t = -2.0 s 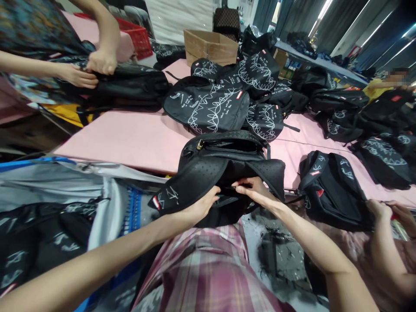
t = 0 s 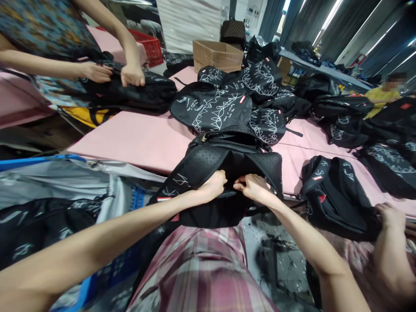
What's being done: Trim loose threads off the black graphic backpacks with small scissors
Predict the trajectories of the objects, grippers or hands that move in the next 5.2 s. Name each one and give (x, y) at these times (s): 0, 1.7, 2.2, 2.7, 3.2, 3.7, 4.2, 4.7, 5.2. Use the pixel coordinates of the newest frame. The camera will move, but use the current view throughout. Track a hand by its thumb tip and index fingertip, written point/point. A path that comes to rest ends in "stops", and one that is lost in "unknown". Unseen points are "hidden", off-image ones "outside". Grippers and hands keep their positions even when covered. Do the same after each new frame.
black graphic backpack with red corner tabs: (224, 182) (217, 172) (213, 191) (213, 194) (213, 198) (221, 202) (231, 213) (223, 199) (226, 204)
small black thread scissors: (240, 183) (269, 214) (267, 231) (264, 239) (251, 273) (257, 295) (207, 311) (274, 280) (270, 274)
left hand: (222, 185)/(224, 185) (176, 199)/(166, 210) (169, 224)/(160, 241) (168, 222)/(160, 242) (170, 237)/(150, 252) (175, 219)/(172, 234) (193, 227)/(181, 249) unknown
right hand: (235, 187)/(233, 187) (260, 208)/(262, 218) (259, 227)/(259, 233) (256, 234)/(257, 240) (243, 268)/(241, 269) (253, 284)/(249, 278) (205, 301)/(197, 297) (267, 269)/(267, 262) (265, 266)/(264, 266)

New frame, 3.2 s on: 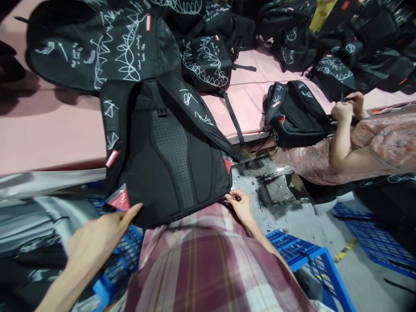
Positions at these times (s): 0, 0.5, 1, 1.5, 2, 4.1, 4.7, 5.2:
black graphic backpack with red corner tabs: (169, 154) (173, 151) (183, 152) (182, 152) (183, 153) (172, 143) (171, 139) (171, 139)
small black thread scissors: (235, 197) (237, 203) (195, 232) (256, 192) (251, 190) hidden (152, 149) (140, 147)
left hand: (136, 207)/(122, 228) (130, 190)/(140, 205) (148, 184)/(147, 207) unknown
right hand: (227, 196)/(227, 198) (231, 197)/(228, 197) (188, 227)/(182, 229) (248, 187)/(247, 184) (245, 186)/(245, 188) unknown

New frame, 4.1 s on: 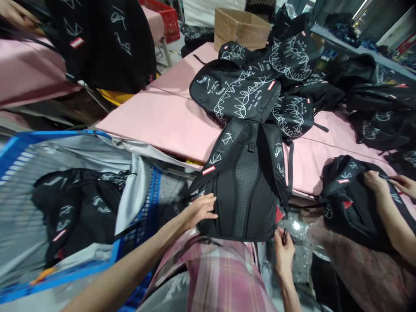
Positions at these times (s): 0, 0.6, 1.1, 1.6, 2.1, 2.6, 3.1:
small black thread scissors: hidden (225, 177) (219, 172) (228, 175) (228, 174) (222, 169) (227, 169)
left hand: (221, 201)/(222, 201) (216, 173)/(217, 173) (212, 172)/(214, 175) (214, 178)/(213, 183) (217, 169)/(217, 171) (214, 170)/(216, 172) (201, 171)/(200, 174)

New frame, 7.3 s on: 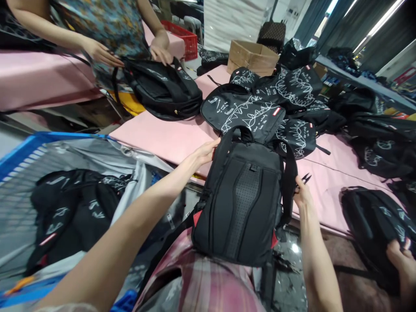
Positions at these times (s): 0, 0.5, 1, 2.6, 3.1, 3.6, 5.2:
small black thread scissors: (304, 181) (301, 228) (313, 245) hidden (276, 244) (278, 241) hidden
left hand: (222, 141)/(229, 145) (192, 224)/(196, 210) (186, 183)/(194, 181) (135, 230)/(129, 234) unknown
right hand: (297, 177)/(298, 182) (288, 232)/(290, 220) (323, 234)/(312, 235) unknown

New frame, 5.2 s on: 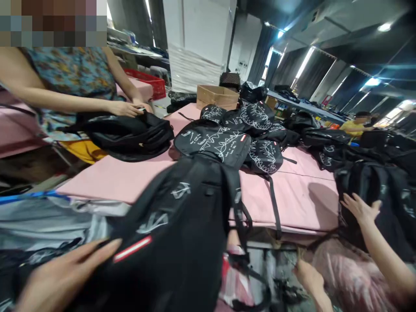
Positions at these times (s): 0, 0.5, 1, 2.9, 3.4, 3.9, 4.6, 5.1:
black backpack with white Success print: (213, 142) (213, 142) (216, 146) (227, 155) (224, 153) (237, 157) (223, 223) (214, 234)
small black thread scissors: hidden (259, 200) (277, 219) (293, 173) (296, 170) (296, 176) (271, 219) (256, 246)
right hand: (292, 266)/(292, 268) (255, 205)/(255, 213) (273, 218)/(270, 221) (279, 168)/(275, 160) (280, 162)/(273, 156) (282, 168)/(277, 162) unknown

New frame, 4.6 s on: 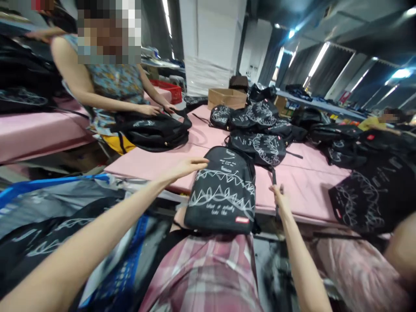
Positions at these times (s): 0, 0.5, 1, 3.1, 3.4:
black backpack with white Success print: (222, 191) (215, 204) (216, 200) (216, 193) (221, 193)
small black thread scissors: (262, 189) (250, 213) (237, 228) (263, 176) (263, 176)

